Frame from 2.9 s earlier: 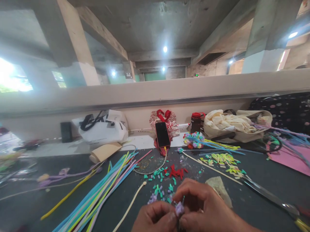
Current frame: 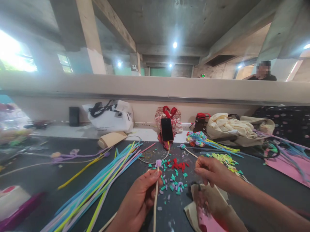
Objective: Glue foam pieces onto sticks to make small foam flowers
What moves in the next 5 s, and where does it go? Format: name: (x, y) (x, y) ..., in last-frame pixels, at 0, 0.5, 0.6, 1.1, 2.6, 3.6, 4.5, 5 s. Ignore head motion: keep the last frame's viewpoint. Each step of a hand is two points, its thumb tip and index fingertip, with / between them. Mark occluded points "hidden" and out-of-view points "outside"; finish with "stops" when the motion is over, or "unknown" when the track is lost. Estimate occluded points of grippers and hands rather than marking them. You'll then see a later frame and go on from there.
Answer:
cream stick with purple flower head: (157, 182) (157, 182) (156, 181) (157, 182) (163, 183) (164, 186) (187, 214) (174, 188)
pink hot glue gun: (207, 218) (207, 218) (207, 218) (207, 218) (207, 218) (207, 218) (241, 198) (223, 196)
left hand: (160, 173)/(160, 177) (161, 173)/(159, 178) (160, 173)/(159, 178) (160, 174)/(160, 179) (167, 177)/(166, 183) (169, 179)/(167, 188) (190, 210)/(192, 215) (175, 185)/(175, 191)
right hand: (196, 171)/(200, 174) (185, 174)/(183, 181) (183, 178)/(179, 183) (174, 186)/(171, 187) (192, 176)/(184, 175) (216, 191)/(218, 196) (243, 207)/(230, 207) unknown

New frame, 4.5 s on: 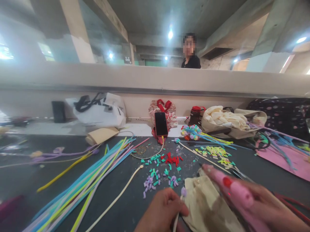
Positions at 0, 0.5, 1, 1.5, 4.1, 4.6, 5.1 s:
cream stick with purple flower head: (179, 209) (165, 185) (166, 183) (167, 183) (140, 177) (146, 181) (150, 181)
pink hot glue gun: (233, 191) (216, 189) (201, 188) (202, 186) (200, 207) stops
left hand: (182, 205)/(184, 209) (166, 181)/(167, 187) (166, 179)/(171, 190) (166, 179)/(171, 194) (143, 169)/(144, 180) (151, 175)/(150, 186) (152, 176)/(152, 189)

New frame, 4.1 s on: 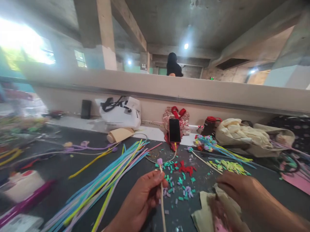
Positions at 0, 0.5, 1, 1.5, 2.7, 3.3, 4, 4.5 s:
cream stick with purple flower head: (161, 180) (165, 186) (169, 186) (171, 189) (174, 190) (173, 190) (170, 185) (168, 184)
left hand: (164, 173)/(165, 184) (170, 180)/(169, 192) (171, 181)/(170, 195) (175, 184)/(173, 196) (177, 185)/(175, 200) (176, 185)/(174, 198) (173, 181)/(173, 191) (172, 181)/(172, 195)
right hand: (221, 182)/(218, 188) (209, 184)/(206, 192) (193, 194)/(191, 198) (200, 183)/(198, 184) (195, 173)/(191, 175) (190, 171)/(187, 172) (174, 184)/(173, 186) (173, 184)/(174, 186)

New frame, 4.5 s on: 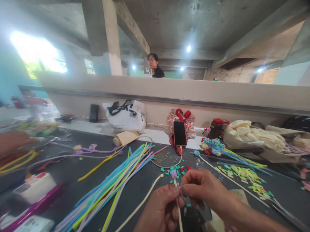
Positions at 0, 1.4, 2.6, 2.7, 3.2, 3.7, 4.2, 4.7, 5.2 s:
cream stick with purple flower head: (176, 190) (183, 202) (184, 202) (183, 202) (183, 202) (184, 202) (187, 202) (186, 201) (188, 204)
left hand: (180, 188)/(181, 202) (187, 200)/(185, 213) (187, 198)/(184, 213) (188, 198)/(184, 215) (187, 198)/(182, 217) (189, 199)/(183, 213) (192, 202)/(184, 212) (191, 202)/(183, 211) (196, 205)/(186, 213)
right hand: (181, 191)/(183, 193) (196, 188)/(198, 193) (191, 191)/(190, 195) (192, 191)/(190, 195) (189, 189)/(189, 195) (194, 179)/(194, 185) (192, 205)/(182, 185) (190, 207)/(183, 191) (192, 205)/(184, 192)

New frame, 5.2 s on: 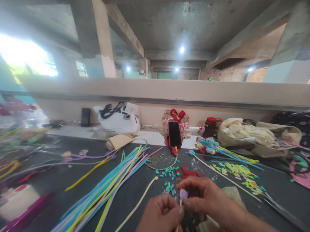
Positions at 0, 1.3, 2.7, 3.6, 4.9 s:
cream stick with purple flower head: (181, 207) (171, 204) stops
small purple foam piece: hidden hidden (187, 188) (177, 193) (176, 196)
left hand: (188, 207)/(179, 217) (176, 197)/(172, 210) (176, 194)/(173, 211) (174, 190)/(174, 207) (174, 191)/(174, 209)
right hand: (185, 208)/(177, 194) (206, 196)/(204, 201) (186, 190)/(187, 193) (184, 193)/(182, 198) (182, 197)/(181, 202)

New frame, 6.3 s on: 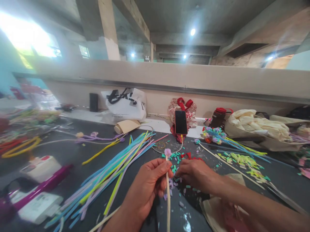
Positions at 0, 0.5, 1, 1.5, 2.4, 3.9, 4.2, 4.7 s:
cream stick with purple flower head: (167, 171) (167, 171) (169, 172) (178, 180) (176, 178) (177, 176) (176, 176) (182, 183)
left hand: (171, 162)/(171, 176) (171, 162)/(172, 176) (172, 162)/(173, 178) (182, 173)/(181, 188) (180, 171)/(179, 183) (181, 171)/(181, 185) (181, 173)/(180, 186) (185, 177)/(185, 195)
right hand: (184, 176)/(178, 180) (184, 162)/(180, 165) (177, 164)/(175, 166) (192, 176)/(188, 173) (183, 175)/(180, 172) (184, 177)/(183, 178) (182, 176)/(183, 178) (189, 182)/(190, 183)

